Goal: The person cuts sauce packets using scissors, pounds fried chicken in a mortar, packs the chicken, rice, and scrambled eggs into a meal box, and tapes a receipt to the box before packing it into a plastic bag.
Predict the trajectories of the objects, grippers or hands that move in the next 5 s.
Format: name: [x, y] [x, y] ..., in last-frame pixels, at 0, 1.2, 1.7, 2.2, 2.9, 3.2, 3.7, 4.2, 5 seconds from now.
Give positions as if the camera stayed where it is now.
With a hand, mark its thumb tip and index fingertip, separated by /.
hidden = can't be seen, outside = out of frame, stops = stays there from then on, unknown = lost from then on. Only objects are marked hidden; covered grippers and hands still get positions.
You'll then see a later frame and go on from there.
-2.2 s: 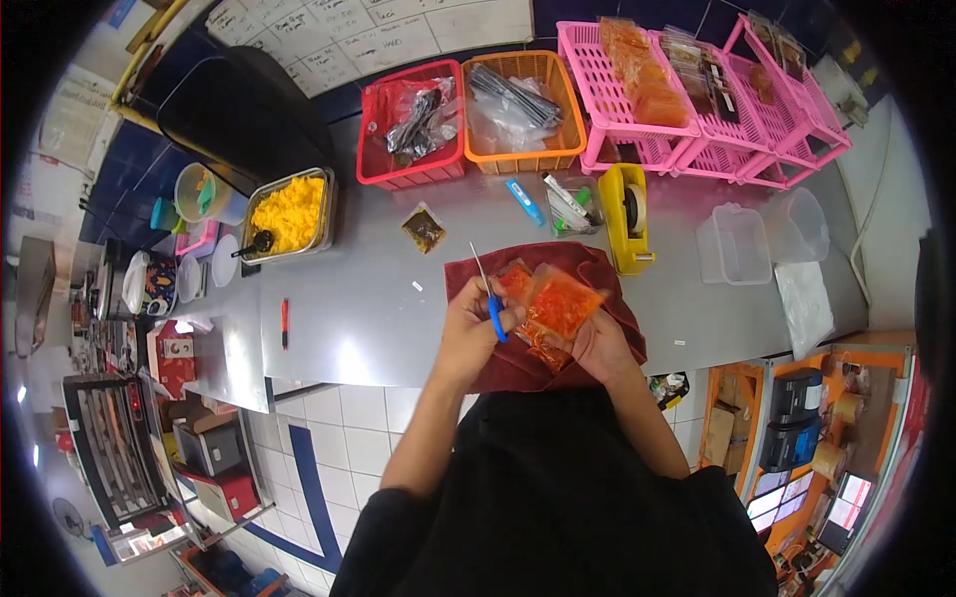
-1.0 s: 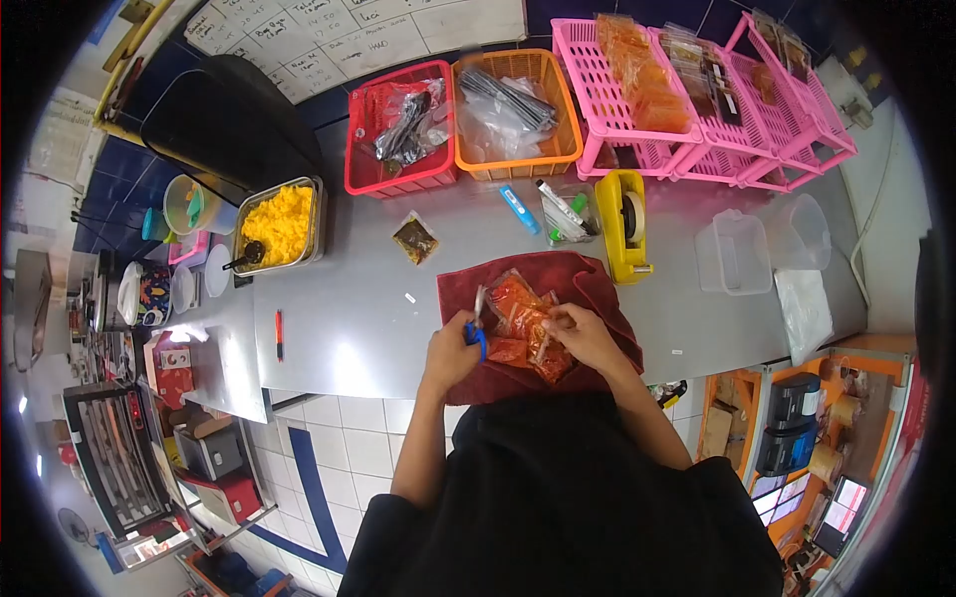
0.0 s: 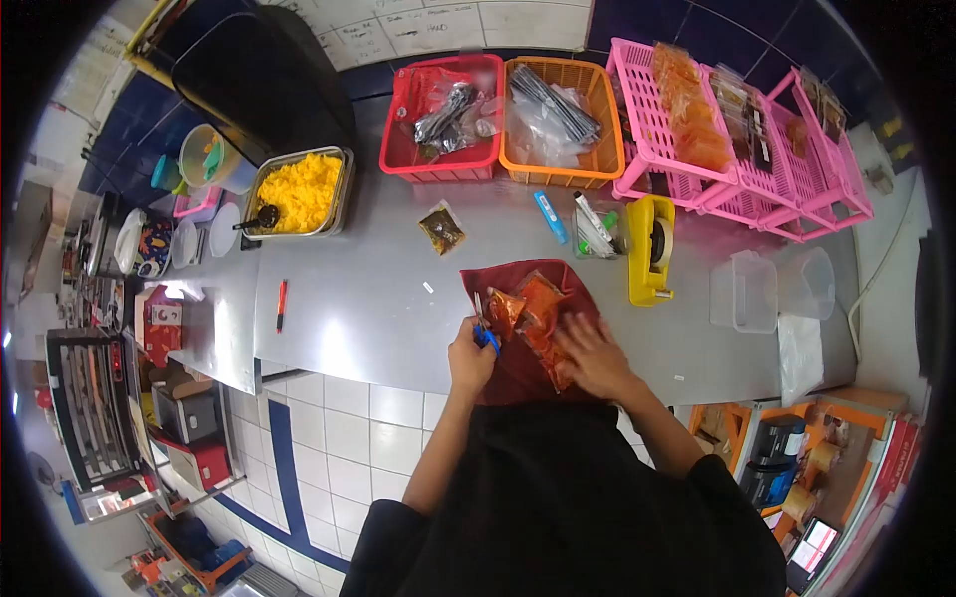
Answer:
blue-handled scissors: [484, 327] [445, 347] [484, 344] [534, 365] stops
dark red cloth: [529, 331] [541, 334] [545, 333] stops
orange sauce packet: [505, 309] [505, 309] [505, 309] [654, 326] [634, 319] [611, 305] [660, 69] [640, 60] [640, 60]
left hand: [498, 333]/[485, 322] [458, 350]/[444, 344] [488, 358]/[481, 330] [546, 313]/[539, 312] [596, 294]/[587, 296] [590, 303]/[580, 304] [533, 325]/[529, 323] [517, 343]/[510, 339] [543, 337]/[545, 332]
right hand: [556, 365]/[560, 331] [637, 332]/[644, 298] [617, 327]/[628, 321] [682, 321]/[680, 320] [660, 313]/[650, 308] [628, 309]/[618, 297] [674, 71]/[662, 60] [643, 33]/[636, 20] [589, 348]/[597, 333]

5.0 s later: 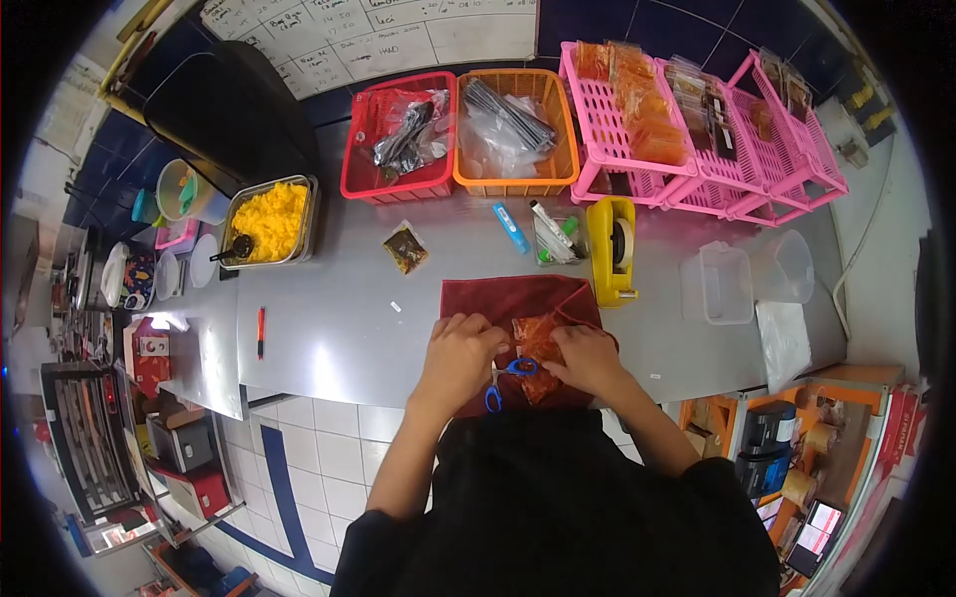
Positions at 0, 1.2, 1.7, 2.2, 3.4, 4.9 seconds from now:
orange sauce packets: [538, 340] [535, 329] [532, 312] [574, 167] [597, 74] [597, 74]
orange sauce packet: hidden [541, 380] [541, 380] [541, 380] [580, 311] [577, 240]
left hand: [500, 348]/[502, 343] [498, 340]/[500, 321] [509, 307]/[505, 296] [567, 145]/[561, 143] [580, 289]/[588, 274] [547, 197]/[550, 193]
right hand: [554, 355]/[562, 339] [544, 314]/[544, 300] [561, 305]/[546, 294] [540, 371]/[550, 356] [620, 287]/[623, 283] [612, 91]/[609, 90]

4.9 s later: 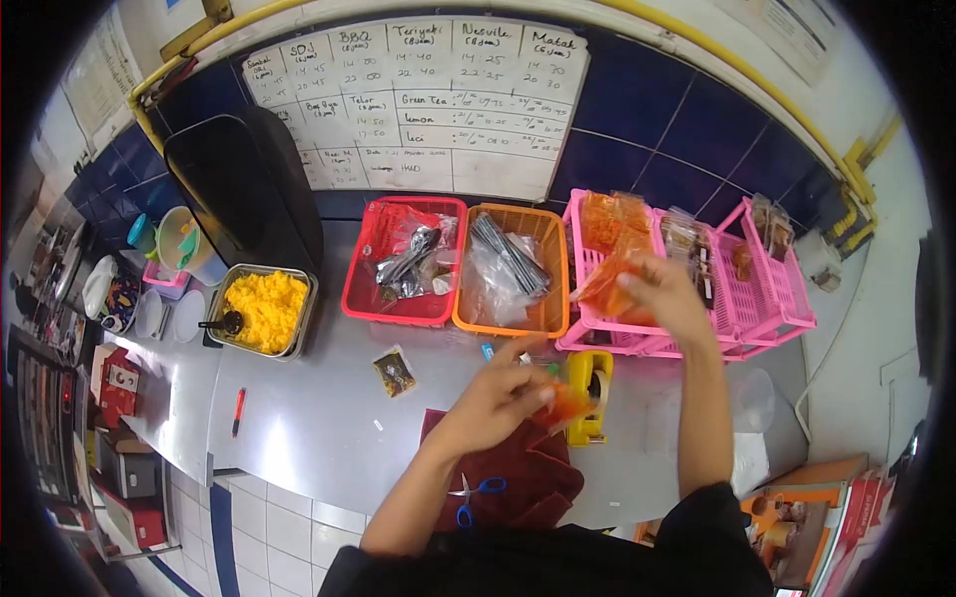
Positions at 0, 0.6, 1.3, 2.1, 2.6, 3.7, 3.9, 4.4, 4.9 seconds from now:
blue-handled scissors: [474, 496] [474, 496] [474, 496] [474, 496] [474, 496] [485, 510] [484, 516] [575, 455] [526, 423]
orange sauce packet: [562, 406] [533, 455] [537, 442] [601, 238] [601, 251] stops
orange sauce packet: [609, 287] [555, 412] [543, 417] [600, 225] [601, 240] stops
left hand: [548, 387]/[550, 380] [528, 450]/[532, 442] [538, 434]/[536, 425] [422, 458]/[409, 447] [464, 516]/[442, 503] [436, 501]/[434, 486] [436, 501]/[435, 481] [438, 499]/[435, 481] [502, 450]/[496, 429]
right hand: [619, 281]/[615, 277] [566, 404]/[558, 403] [562, 437]/[552, 438] [607, 220]/[609, 202] [536, 515]/[544, 486] [491, 530]/[506, 506] [483, 520]/[499, 508] [596, 461]/[594, 463] [556, 421]/[536, 424]

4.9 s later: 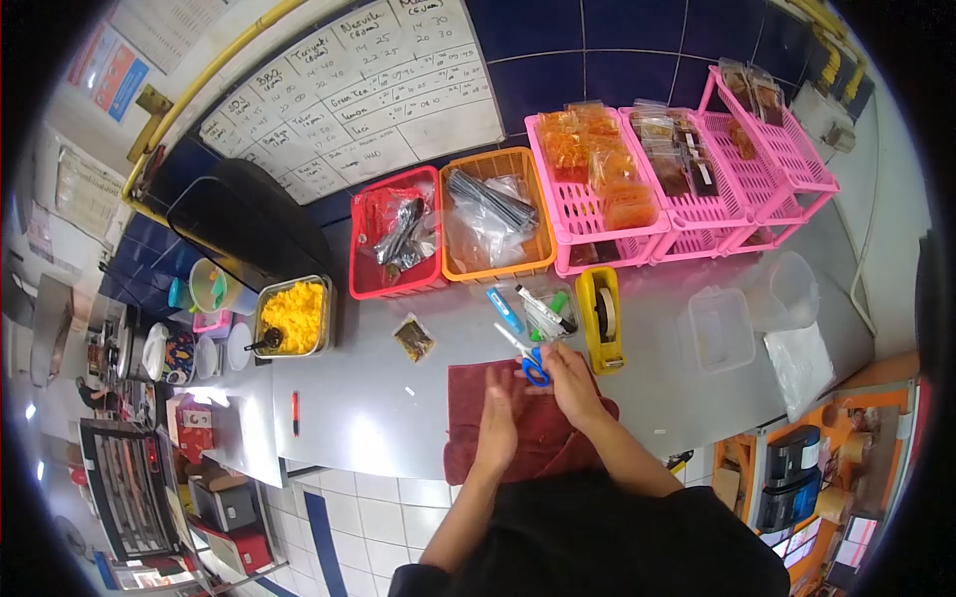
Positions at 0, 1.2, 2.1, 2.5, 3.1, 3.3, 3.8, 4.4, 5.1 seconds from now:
dark red cloth: [526, 421] [530, 430] [347, 442] [423, 354] [336, 428] [376, 433] [684, 521] [567, 495] [594, 496]
dark green sauce packet: [414, 339] [414, 339] [419, 345] [567, 492] [549, 483] [636, 500] [721, 453] [665, 393] [665, 393]
clear square plastic container: [717, 330] [717, 330] [717, 330] [717, 330] [717, 330] [717, 330] [717, 330] [709, 321] [797, 261]
left hand: [489, 386]/[494, 368] [563, 457]/[559, 417] [339, 438]/[331, 432] [422, 345]/[413, 334] [323, 424]/[328, 425] [400, 426]/[376, 431] [696, 524]/[698, 507] [578, 496]/[573, 486] [610, 500]/[603, 490]
right hand: [545, 349]/[530, 355] [574, 460]/[566, 444] [417, 354]/[430, 347] [559, 501]/[569, 503] [546, 496]/[557, 494] [632, 515]/[641, 518] [729, 466]/[731, 465] [756, 348]/[747, 343] [830, 339]/[812, 333]

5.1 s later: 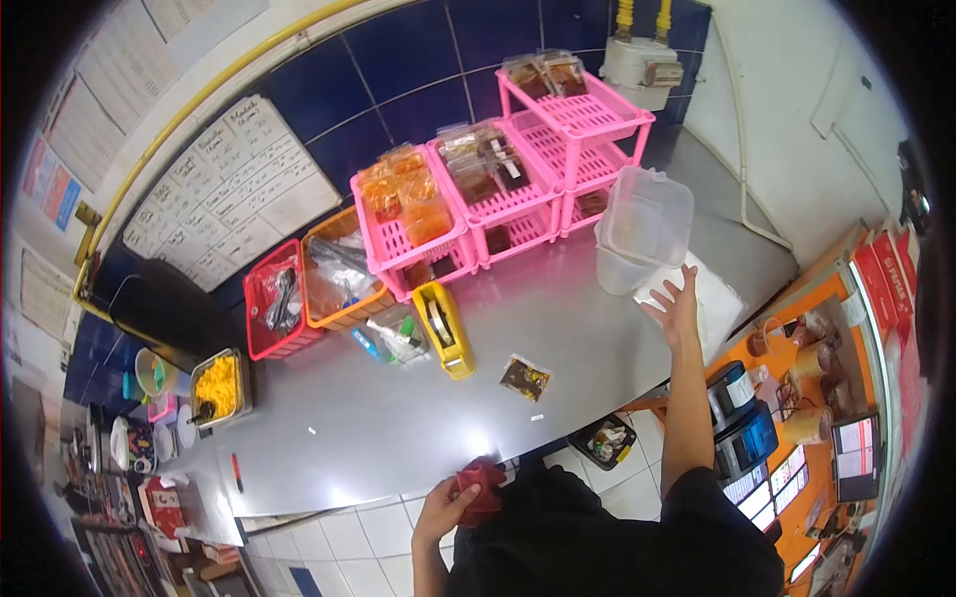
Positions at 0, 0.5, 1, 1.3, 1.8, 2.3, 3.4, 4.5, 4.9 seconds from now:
dark red cloth: [478, 490] [433, 472] [534, 353] [558, 303] [395, 494] [385, 476] [262, 562] [208, 550] [208, 553]
dark green sauce packet: [524, 378] [524, 378] [625, 428] [650, 550] [554, 511] [520, 383] stops
left hand: [477, 487]/[476, 481] [414, 461]/[415, 457] [554, 354]/[546, 331] [589, 294]/[579, 280] [402, 504]/[399, 490] [406, 488]/[403, 480] [250, 563]/[260, 548] [198, 545]/[207, 544] [197, 550]/[206, 546]
right hand: [693, 265]/[679, 270] [566, 333]/[571, 325] [622, 439]/[630, 441] [651, 549]/[652, 553] [553, 512]/[557, 512] [457, 462]/[462, 437] [227, 540]/[237, 546] [184, 434]/[183, 407] [148, 420]/[144, 407]

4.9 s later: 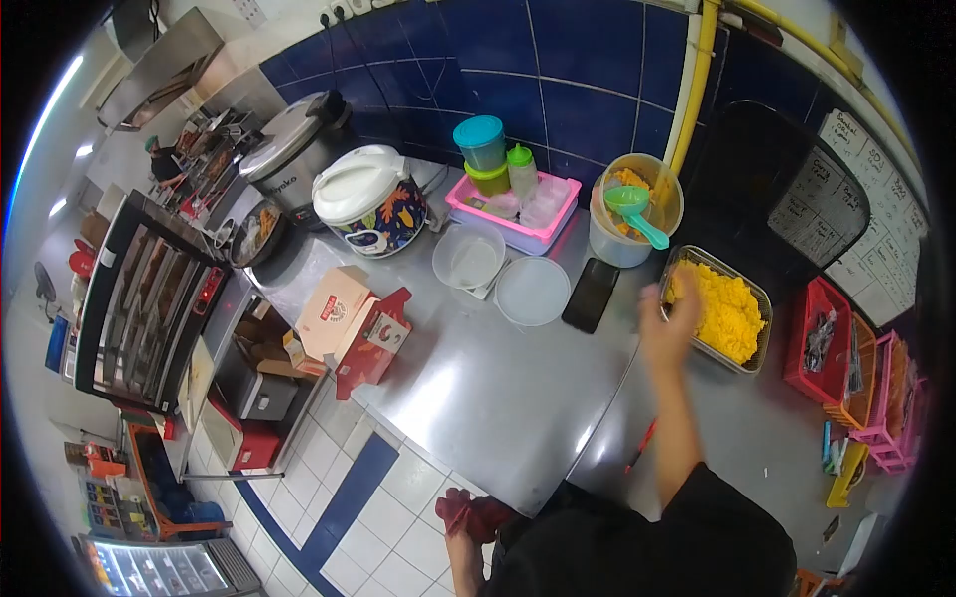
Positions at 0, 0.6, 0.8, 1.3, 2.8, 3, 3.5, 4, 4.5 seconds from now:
dark red cloth: [474, 516] [472, 500] [478, 512] [482, 512] [560, 460] [511, 461] [321, 484] [355, 485] hidden
black mesh food cover: [772, 201] [774, 261] [732, 345] [707, 330] [707, 330] [707, 330] [707, 330] [707, 330] hidden
left hand: [451, 502]/[459, 491] [460, 490]/[469, 481] [468, 504]/[476, 494] [474, 506]/[475, 494] [529, 487]/[539, 469] [467, 511]/[488, 487] [333, 493]/[342, 484] [332, 504]/[335, 483] [239, 424]/[262, 423]
right hand: [650, 291]/[674, 271] [804, 331]/[828, 286] [725, 429]/[745, 377] [647, 440]/[663, 420] [558, 471]/[548, 457] [508, 458]/[502, 450] [322, 498]/[330, 503] [350, 474]/[359, 480] [202, 399]/[207, 383]

